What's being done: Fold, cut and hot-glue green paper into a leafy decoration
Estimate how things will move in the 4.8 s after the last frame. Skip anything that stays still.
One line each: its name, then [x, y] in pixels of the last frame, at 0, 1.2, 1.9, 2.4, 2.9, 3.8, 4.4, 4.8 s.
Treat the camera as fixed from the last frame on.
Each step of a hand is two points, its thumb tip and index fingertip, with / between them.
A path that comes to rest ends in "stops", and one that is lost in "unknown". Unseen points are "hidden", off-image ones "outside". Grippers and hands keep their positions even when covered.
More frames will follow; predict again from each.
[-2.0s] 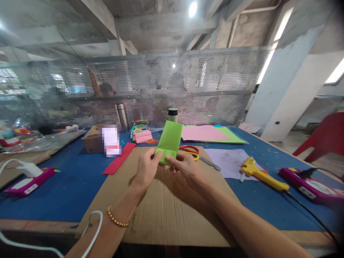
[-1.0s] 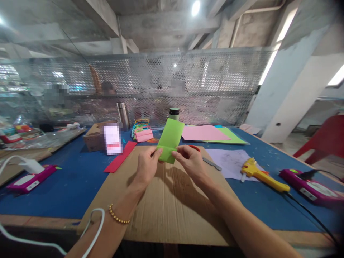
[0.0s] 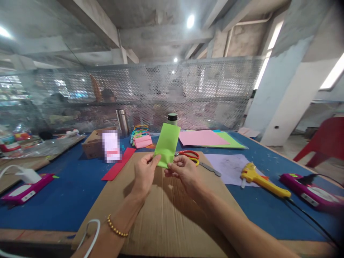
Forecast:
folded green paper: [167, 145] [179, 146] [180, 147] [173, 151] [164, 146] [167, 151] [171, 168] [173, 173]
left hand: [161, 155]/[160, 155] [167, 158]/[166, 161] [164, 159]/[164, 166] [167, 160]/[167, 163] [159, 155]/[157, 162] [164, 156]/[162, 160] [174, 167]/[172, 171] [173, 168]/[173, 175]
right hand: [166, 163]/[174, 163] [170, 159]/[171, 159] [169, 159]/[170, 157] [165, 165]/[166, 163] [160, 168]/[164, 174] [166, 162]/[165, 165] [172, 158]/[173, 158] [168, 160]/[170, 158]

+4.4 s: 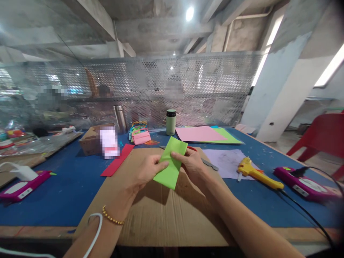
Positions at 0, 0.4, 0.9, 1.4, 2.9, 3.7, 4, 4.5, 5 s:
folded green paper: [171, 163] [172, 168] [165, 155] [166, 167] [166, 172] [166, 175] stops
left hand: [174, 162]/[171, 166] [173, 162]/[172, 170] [162, 152]/[157, 161] [162, 165]/[161, 161] [164, 176]/[164, 172] [163, 177]/[158, 169] [163, 175]/[161, 164] [162, 178]/[163, 170] [162, 179]/[163, 169]
right hand: [171, 153]/[172, 153] [168, 155]/[169, 154] [164, 156]/[165, 162] [166, 168]/[165, 164] [167, 166]/[169, 164] [174, 163]/[171, 171] [171, 164]/[167, 171] [175, 174]/[167, 171] [176, 181]/[167, 178]

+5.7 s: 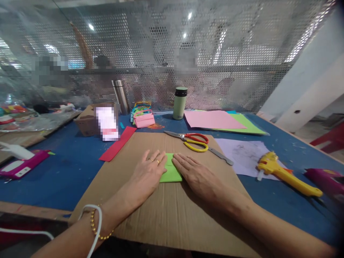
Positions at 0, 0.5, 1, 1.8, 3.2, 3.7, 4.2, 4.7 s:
left hand: [164, 168]/[167, 158] [164, 167]/[167, 158] [164, 167]/[169, 158] [161, 164]/[168, 159] [162, 164]/[164, 164] [163, 165]/[162, 167] stops

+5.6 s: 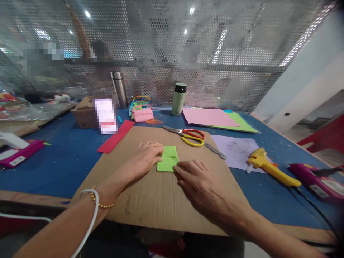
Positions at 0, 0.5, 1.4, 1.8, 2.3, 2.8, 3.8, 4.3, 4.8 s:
folded green paper: [168, 159] [168, 159] [169, 158] [170, 159] [168, 158] [168, 159] [172, 153] [174, 152] [179, 138]
left hand: [162, 158]/[161, 159] [162, 157]/[162, 159] [166, 166]/[164, 158] stops
right hand: [181, 179]/[175, 175] [180, 168]/[178, 174] [178, 182]/[176, 182] [179, 178]/[175, 179] [175, 179]/[170, 167] [174, 162]/[173, 165] [170, 150]/[177, 148] [173, 149]/[178, 144] [179, 134]/[178, 142]

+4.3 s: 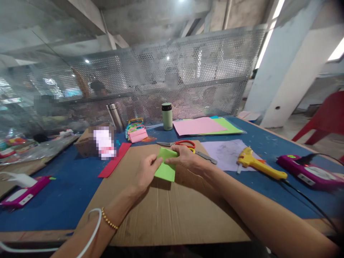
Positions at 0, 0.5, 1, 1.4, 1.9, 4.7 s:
folded green paper: [166, 165] [168, 151] [171, 171] [171, 177] [173, 176] [160, 149]
left hand: [164, 157]/[163, 164] [167, 148]/[166, 152] [168, 158]/[163, 167] [171, 158]/[162, 167] [175, 166]/[171, 173] [166, 150]/[164, 147]
right hand: [163, 163]/[168, 157] [166, 148]/[168, 155] [166, 166]/[175, 170] [166, 173]/[178, 174] [170, 173]/[174, 176] [166, 149]/[172, 138]

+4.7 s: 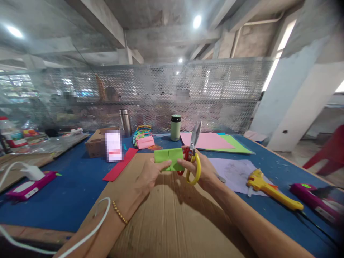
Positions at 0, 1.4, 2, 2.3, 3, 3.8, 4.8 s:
folded green paper: [169, 159] [149, 137] [163, 143] [162, 144] [162, 144] [166, 148] [161, 159]
scissors with red and yellow handles: [192, 154] [186, 166] [183, 170] [182, 169] [182, 169] [183, 169] [180, 172]
left hand: [176, 161]/[173, 157] [149, 142]/[147, 145] [162, 149]/[162, 153] [161, 149]/[161, 154] [162, 150]/[161, 153] [166, 154]/[165, 159] [161, 162]/[160, 163]
right hand: [177, 160]/[181, 150] [175, 161]/[178, 169] [172, 166]/[177, 177] [172, 166]/[177, 179] [170, 167]/[173, 178] [171, 164]/[180, 180] [165, 162]/[169, 175]

